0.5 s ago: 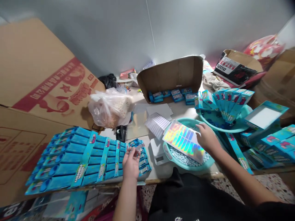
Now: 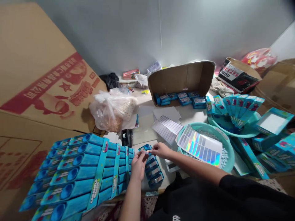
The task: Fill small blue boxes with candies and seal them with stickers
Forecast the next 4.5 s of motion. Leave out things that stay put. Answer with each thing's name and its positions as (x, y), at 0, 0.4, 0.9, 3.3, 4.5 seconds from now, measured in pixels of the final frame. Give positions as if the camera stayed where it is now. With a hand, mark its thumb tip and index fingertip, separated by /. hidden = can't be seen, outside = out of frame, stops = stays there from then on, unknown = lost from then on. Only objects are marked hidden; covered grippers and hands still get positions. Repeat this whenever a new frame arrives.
holographic sticker sheet: (200, 146) (200, 146) (200, 146) (195, 142) (205, 153)
right hand: (149, 151)/(151, 154) (155, 148)/(156, 151) (148, 150)/(150, 152) (209, 139)/(206, 137) (216, 148)/(208, 135)

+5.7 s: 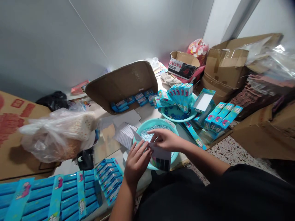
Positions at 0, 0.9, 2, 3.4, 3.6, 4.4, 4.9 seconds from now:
holographic sticker sheet: (153, 153) (154, 152) (148, 149) (151, 152) (153, 152) (148, 157) (146, 159)
small holographic sticker: hidden (99, 175) (103, 164) (102, 167) stops
left hand: (149, 154)/(152, 151) (93, 178)/(94, 175) (96, 166)/(98, 165) (100, 171)/(100, 169) (107, 179)/(105, 178) (125, 195)/(120, 196) outside
right hand: (151, 146)/(146, 135) (154, 141)/(151, 137) (107, 160)/(109, 163) (155, 139)/(155, 135) (160, 140)/(162, 137) (159, 145)/(159, 142) (151, 149)/(151, 146)

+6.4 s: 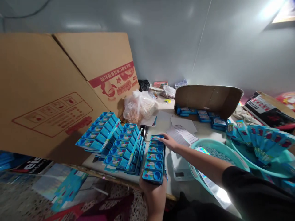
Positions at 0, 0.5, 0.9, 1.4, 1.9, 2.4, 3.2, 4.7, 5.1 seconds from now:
holographic sticker sheet: (213, 181) (213, 181) (214, 166) (215, 167) (252, 184) (225, 160) (207, 157) (195, 169) (186, 154)
bundle of small blue boxes: (155, 160) (159, 150) (178, 164) stops
left hand: (161, 172)/(141, 169) (161, 173)/(148, 162) unknown
right hand: (157, 137)/(156, 137) (159, 135)/(158, 133) (213, 164)/(214, 162) (217, 163)/(217, 163) (205, 160)/(197, 153) (202, 153)/(193, 152) (200, 152)/(191, 153) (198, 158)/(190, 157) (208, 150)/(200, 147)

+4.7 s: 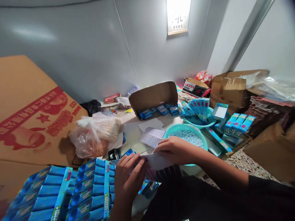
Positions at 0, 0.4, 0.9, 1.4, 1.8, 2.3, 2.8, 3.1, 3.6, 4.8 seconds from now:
holographic sticker sheet: (154, 167) (148, 157) (179, 146) (183, 145) (183, 145) (183, 145) (183, 145) (180, 146) (180, 148) (150, 174)
small holographic sticker: hidden (148, 161) (140, 171) (141, 174) (146, 176) (147, 179) (146, 180) (146, 180) (146, 180) hidden
left hand: (142, 163)/(144, 160) (143, 169)/(145, 170) (134, 175)/(130, 177) (137, 176)/(136, 181) (143, 176)/(142, 182) (139, 179)/(133, 172) outside/(182, 191) (179, 219)/(187, 203) (138, 178)/(137, 168) (141, 168)/(142, 159)
right hand: (159, 153)/(153, 157) (166, 140)/(160, 141) (181, 137)/(179, 129) (142, 174)/(143, 175) (149, 173)/(145, 171) (148, 176)/(150, 165) (154, 152)/(156, 155) (176, 137)/(176, 137) (184, 144)/(187, 139) (150, 162)/(150, 166)

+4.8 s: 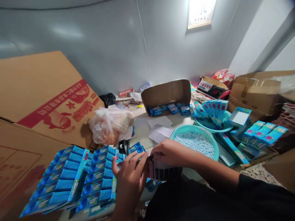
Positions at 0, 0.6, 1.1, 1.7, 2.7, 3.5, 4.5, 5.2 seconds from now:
holographic sticker sheet: (156, 169) (155, 178) (155, 175) (152, 163) (195, 150) stops
small holographic sticker: hidden hidden hidden hidden (143, 162) (148, 169) (150, 169) hidden
left hand: (147, 162)/(149, 153) (144, 171)/(149, 164) (143, 171)/(147, 165) (147, 168)/(151, 167) (136, 166)/(134, 166) (144, 165)/(141, 165) (146, 165)/(143, 163) (155, 172)/(155, 163)
right hand: (156, 158)/(156, 161) (152, 163)/(153, 168) (151, 163)/(154, 168) (153, 154)/(152, 159) (160, 151)/(157, 145) (149, 163)/(148, 159) unknown

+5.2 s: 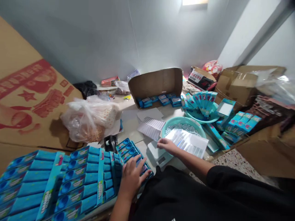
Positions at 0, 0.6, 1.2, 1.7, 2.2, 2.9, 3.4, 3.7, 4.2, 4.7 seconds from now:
holographic sticker sheet: (186, 142) (184, 144) (172, 139) (150, 162) (151, 165) (185, 145) stops
small holographic sticker: hidden hidden hidden hidden hidden (130, 155) (131, 158) (137, 156) (137, 157) (137, 159)
left hand: (147, 169)/(146, 159) (152, 153)/(151, 148) (158, 152)/(157, 142) (135, 160)/(138, 152) (140, 161)/(139, 157) (119, 165)/(120, 164) (125, 161)/(127, 163) (131, 160)/(130, 163) (130, 160)/(132, 163) (128, 160)/(115, 157)
right hand: (158, 145)/(159, 145) (189, 142)/(191, 133) (181, 137)/(177, 140) (146, 151)/(146, 156) (148, 150)/(144, 156) (190, 133)/(188, 128) (132, 157)/(135, 156) (138, 153)/(142, 157) (139, 152)/(142, 156) (145, 152)/(146, 151)

